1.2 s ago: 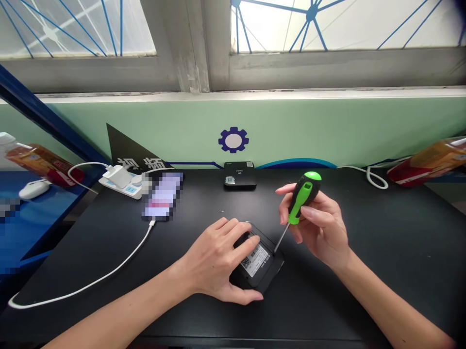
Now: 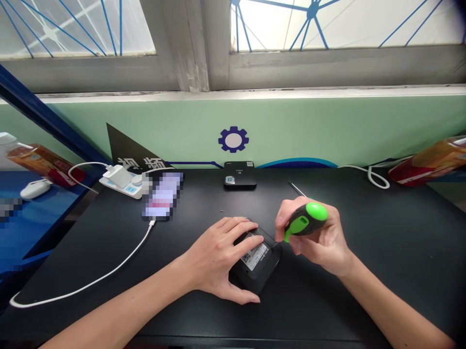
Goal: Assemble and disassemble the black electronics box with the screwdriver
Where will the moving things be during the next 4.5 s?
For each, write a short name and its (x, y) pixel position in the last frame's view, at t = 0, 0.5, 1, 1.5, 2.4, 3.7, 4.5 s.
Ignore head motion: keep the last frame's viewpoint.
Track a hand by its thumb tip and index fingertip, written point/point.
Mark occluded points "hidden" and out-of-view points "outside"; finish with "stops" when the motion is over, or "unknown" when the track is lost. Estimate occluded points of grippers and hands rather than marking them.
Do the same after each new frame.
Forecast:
green and black screwdriver: (297, 225) (296, 225) (303, 226) (304, 225) (292, 219) (292, 216) (289, 218)
black electronics box with white label: (254, 258) (252, 254) (254, 254) (253, 252) (252, 249) stops
left hand: (262, 305)/(266, 240) (260, 292)/(269, 253) (260, 293)/(270, 254) (259, 289)/(271, 250) (259, 284)/(269, 246) stops
right hand: (282, 238)/(280, 228) (271, 248)/(278, 237) (289, 251)/(293, 232) (285, 253)/(293, 223) (284, 234)/(282, 220) (285, 230)/(278, 215) (279, 235)/(278, 217)

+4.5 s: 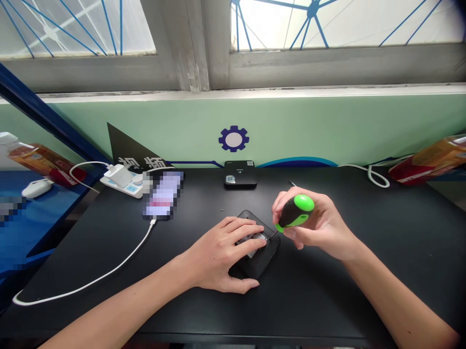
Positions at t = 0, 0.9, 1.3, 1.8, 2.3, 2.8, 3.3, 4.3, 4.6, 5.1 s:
green and black screwdriver: (289, 216) (293, 217) (289, 214) (300, 217) (288, 215) (300, 218) (292, 214) (299, 215) stops
right hand: (280, 233)/(279, 215) (279, 237)/(282, 220) (287, 226)/(278, 213) (280, 234)/(294, 213) (284, 229)/(278, 215) (282, 240)/(291, 216) (280, 229)/(276, 219) (285, 232)/(289, 217) (282, 230)/(280, 217) (289, 232)/(279, 210)

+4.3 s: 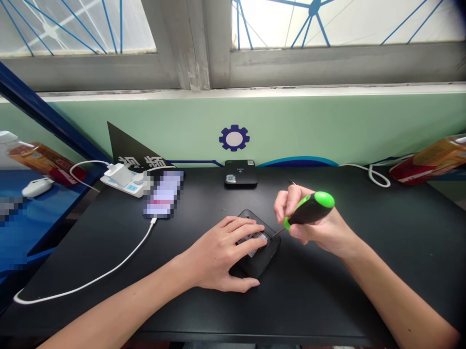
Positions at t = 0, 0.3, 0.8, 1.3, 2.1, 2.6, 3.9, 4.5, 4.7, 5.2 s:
right hand: (286, 231)/(290, 216) (283, 230)/(281, 216) (290, 232)/(280, 209) (288, 227)/(280, 216) (284, 230)/(283, 219) (299, 219)/(283, 209) (290, 225)/(291, 209) (285, 232)/(295, 214) (284, 226)/(284, 215) (293, 222)/(286, 197)

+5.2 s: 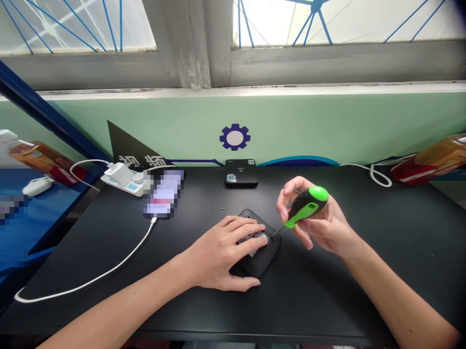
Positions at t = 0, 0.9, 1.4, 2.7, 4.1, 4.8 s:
right hand: (294, 222)/(287, 197) (301, 219)/(285, 204) (283, 229)/(283, 223) (289, 218)/(278, 207) (284, 227)/(294, 215) (280, 236)/(290, 214)

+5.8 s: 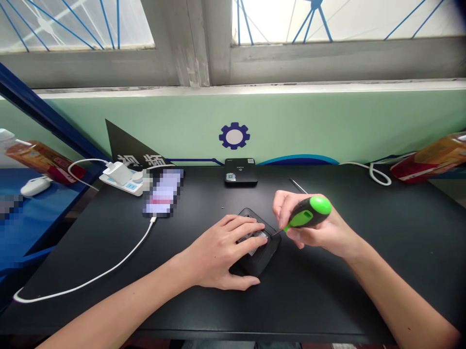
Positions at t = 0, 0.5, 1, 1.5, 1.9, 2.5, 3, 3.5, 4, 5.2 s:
green and black screwdriver: (299, 217) (299, 217) (302, 209) (296, 212) (305, 203) (303, 203) (314, 206) (311, 207) stops
left hand: (261, 280)/(269, 242) (261, 280)/(269, 243) (261, 280)/(272, 241) (260, 280)/(272, 241) (261, 279)/(271, 242) (260, 279)/(271, 242) (255, 250)/(263, 229) (246, 233)/(251, 236) (220, 200)/(225, 204) (223, 203)/(226, 206)
right hand: (282, 237)/(282, 230) (284, 236)/(284, 225) (289, 229)/(286, 211) (287, 229)/(277, 217) (298, 217)/(284, 208) (298, 216)/(284, 208) (314, 214)/(299, 208) (313, 216)/(298, 211) (311, 220)/(295, 214) (308, 218)/(295, 213)

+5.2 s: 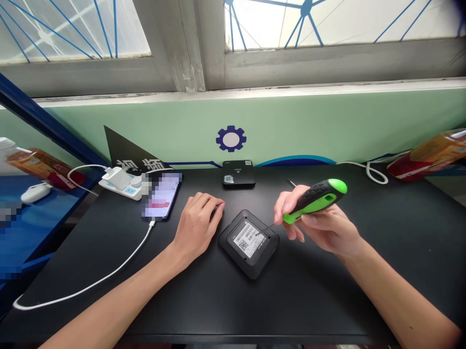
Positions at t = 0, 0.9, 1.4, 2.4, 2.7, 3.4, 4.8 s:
green and black screwdriver: (301, 209) (302, 199) (304, 201) (303, 202) (296, 213) (290, 244) (292, 219)
black electronics box with white label: (248, 243) (256, 245) (256, 254) (251, 245) (251, 243) (246, 242) (253, 249)
left hand: (220, 206)/(224, 208) (248, 277)/(263, 223) (260, 304)/(257, 217) (249, 276)/(253, 211) (254, 276)/(249, 218) (259, 266)/(240, 217) (264, 293)/(259, 236)
right hand: (300, 218)/(288, 214) (303, 205)/(290, 203) (306, 207)/(291, 205) (303, 210)/(290, 207) (295, 224)/(280, 220) (277, 272)/(270, 253) (276, 247)/(279, 228)

